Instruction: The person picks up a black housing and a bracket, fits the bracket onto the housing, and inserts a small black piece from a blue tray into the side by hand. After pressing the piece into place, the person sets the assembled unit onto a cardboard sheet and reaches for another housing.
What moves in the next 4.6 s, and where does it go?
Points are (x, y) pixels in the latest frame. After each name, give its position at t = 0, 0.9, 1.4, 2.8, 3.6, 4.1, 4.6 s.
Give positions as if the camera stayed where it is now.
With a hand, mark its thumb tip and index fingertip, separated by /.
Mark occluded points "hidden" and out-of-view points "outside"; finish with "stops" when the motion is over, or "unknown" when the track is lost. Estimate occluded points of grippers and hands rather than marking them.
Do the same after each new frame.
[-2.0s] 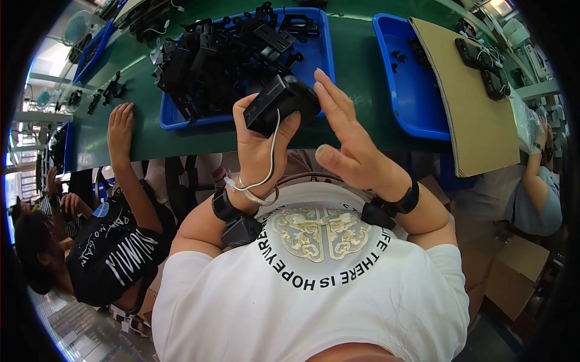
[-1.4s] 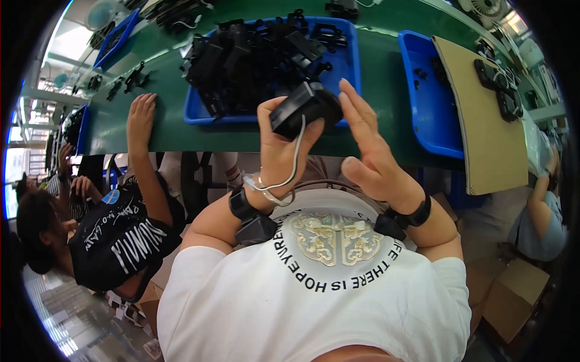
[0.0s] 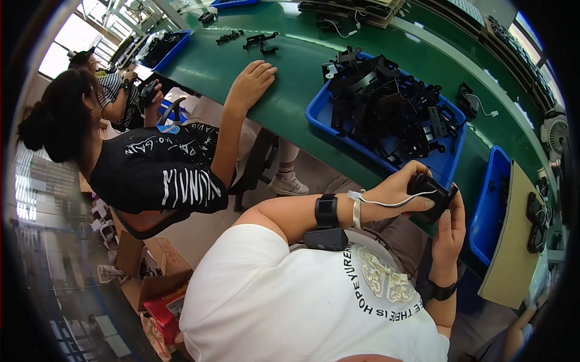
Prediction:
black housing with bracket and white cable: (430, 197) (429, 200) (429, 201) (443, 163) (458, 82) (479, 94) (479, 94)
black housing with white cable: (535, 208) (535, 208) (535, 208) (535, 208) (535, 208) (542, 221) (546, 230)
left hand: (430, 206)/(430, 177) (423, 179)/(431, 185) (420, 180)/(428, 179) (425, 155)/(437, 143) (373, 214)/(376, 214) (371, 210)/(374, 211) (371, 197)/(375, 196)
right hand: (447, 210)/(449, 187) (451, 214)/(453, 191) (451, 212)/(449, 189) (474, 165)/(462, 142) (470, 80)/(466, 82) (542, 147)/(537, 142) (538, 238)/(550, 218)

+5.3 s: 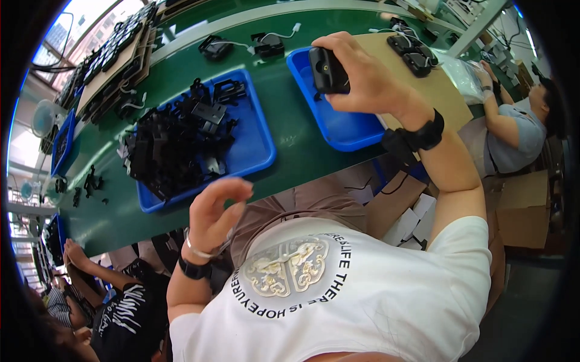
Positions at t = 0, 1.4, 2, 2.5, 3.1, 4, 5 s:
black housing with white cable: (328, 71) (223, 221) (207, 200) (213, 183) (228, 182) (209, 177) (194, 204)
black metal bracket: hidden (212, 102) (243, 150) (259, 175) (255, 193) (231, 197) (208, 226)
left hand: (239, 205)/(237, 180) (217, 240)/(210, 207) (201, 215)/(196, 187) (200, 190)/(205, 172) (218, 191)/(213, 170) (207, 188)/(190, 169) (188, 220)/(174, 189)
right hand: (335, 90)/(318, 45) (212, 110)/(217, 92) (254, 167)/(249, 147) (263, 161)/(251, 165) (259, 177)/(252, 172) (233, 193)/(232, 183) (276, 93)/(262, 82)

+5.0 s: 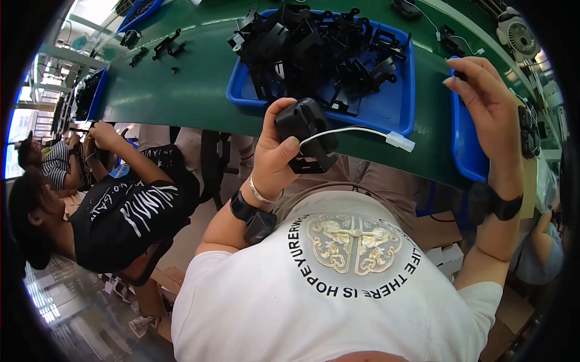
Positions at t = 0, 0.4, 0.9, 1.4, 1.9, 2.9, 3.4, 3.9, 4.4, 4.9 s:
black housing with white cable: (305, 129) (302, 135) (307, 128) (312, 129) (325, 126) (333, 125) (335, 125) (343, 130) (343, 124) (347, 129)
black metal bracket: (313, 162) (315, 163) (321, 162) (326, 162) (337, 162) (344, 162) (345, 164) (350, 167) (353, 161) (356, 166)
small black knob screw: (459, 75) (337, 105) (344, 128) (349, 128) (360, 125) (369, 128) (371, 131) (375, 135) stops
left hand: (295, 142)/(290, 99) (310, 153)/(288, 104) (317, 147)/(292, 101) (327, 152)/(301, 103) (339, 152)/(315, 100) (345, 145)/(323, 99) (348, 146)/(327, 99) (354, 152)/(336, 102) (357, 146)/(335, 97) (360, 151)/(341, 101)
right hand: (456, 87)/(451, 68) (345, 119)/(337, 92) (343, 141)/(347, 120) (347, 140)/(355, 127) (356, 128)/(363, 127) (376, 133)/(371, 123) (373, 141)/(375, 128) (372, 141)/(375, 145) (376, 139)/(381, 133) (379, 137)/(384, 137)

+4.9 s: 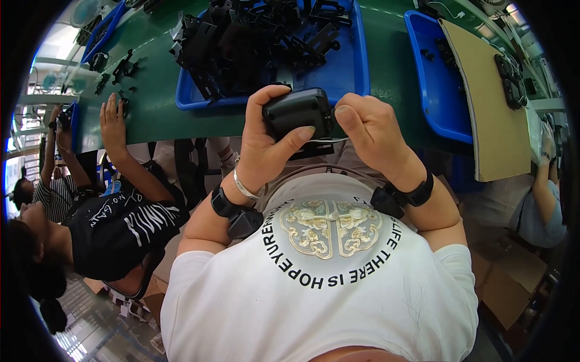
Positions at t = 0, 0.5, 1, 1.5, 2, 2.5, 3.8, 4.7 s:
black housing with white cable: (296, 114) (293, 118) (295, 117) (287, 108) (278, 101) (280, 104) (284, 96) (287, 95)
black metal bracket: (312, 148) (309, 151) (311, 151) (307, 142) (298, 132) (301, 130) (305, 123) (313, 107)
small black knob screw: (333, 112) (331, 110) (327, 108) (323, 106) (312, 97) (312, 96) (318, 92) (319, 88)
left hand: (313, 133)/(285, 88) (309, 134)/(284, 93) (311, 135)/(286, 92) (304, 123)/(275, 85) (290, 116)/(265, 92) (291, 115)/(265, 94) (293, 107)/(266, 90) (302, 107)/(270, 87)
right hand: (333, 115)/(341, 113) (330, 120)/(334, 116) (331, 120)/(335, 116) (344, 132)/(322, 104) (327, 165)/(319, 98) (326, 181)/(309, 112) (321, 147)/(323, 76) unknown

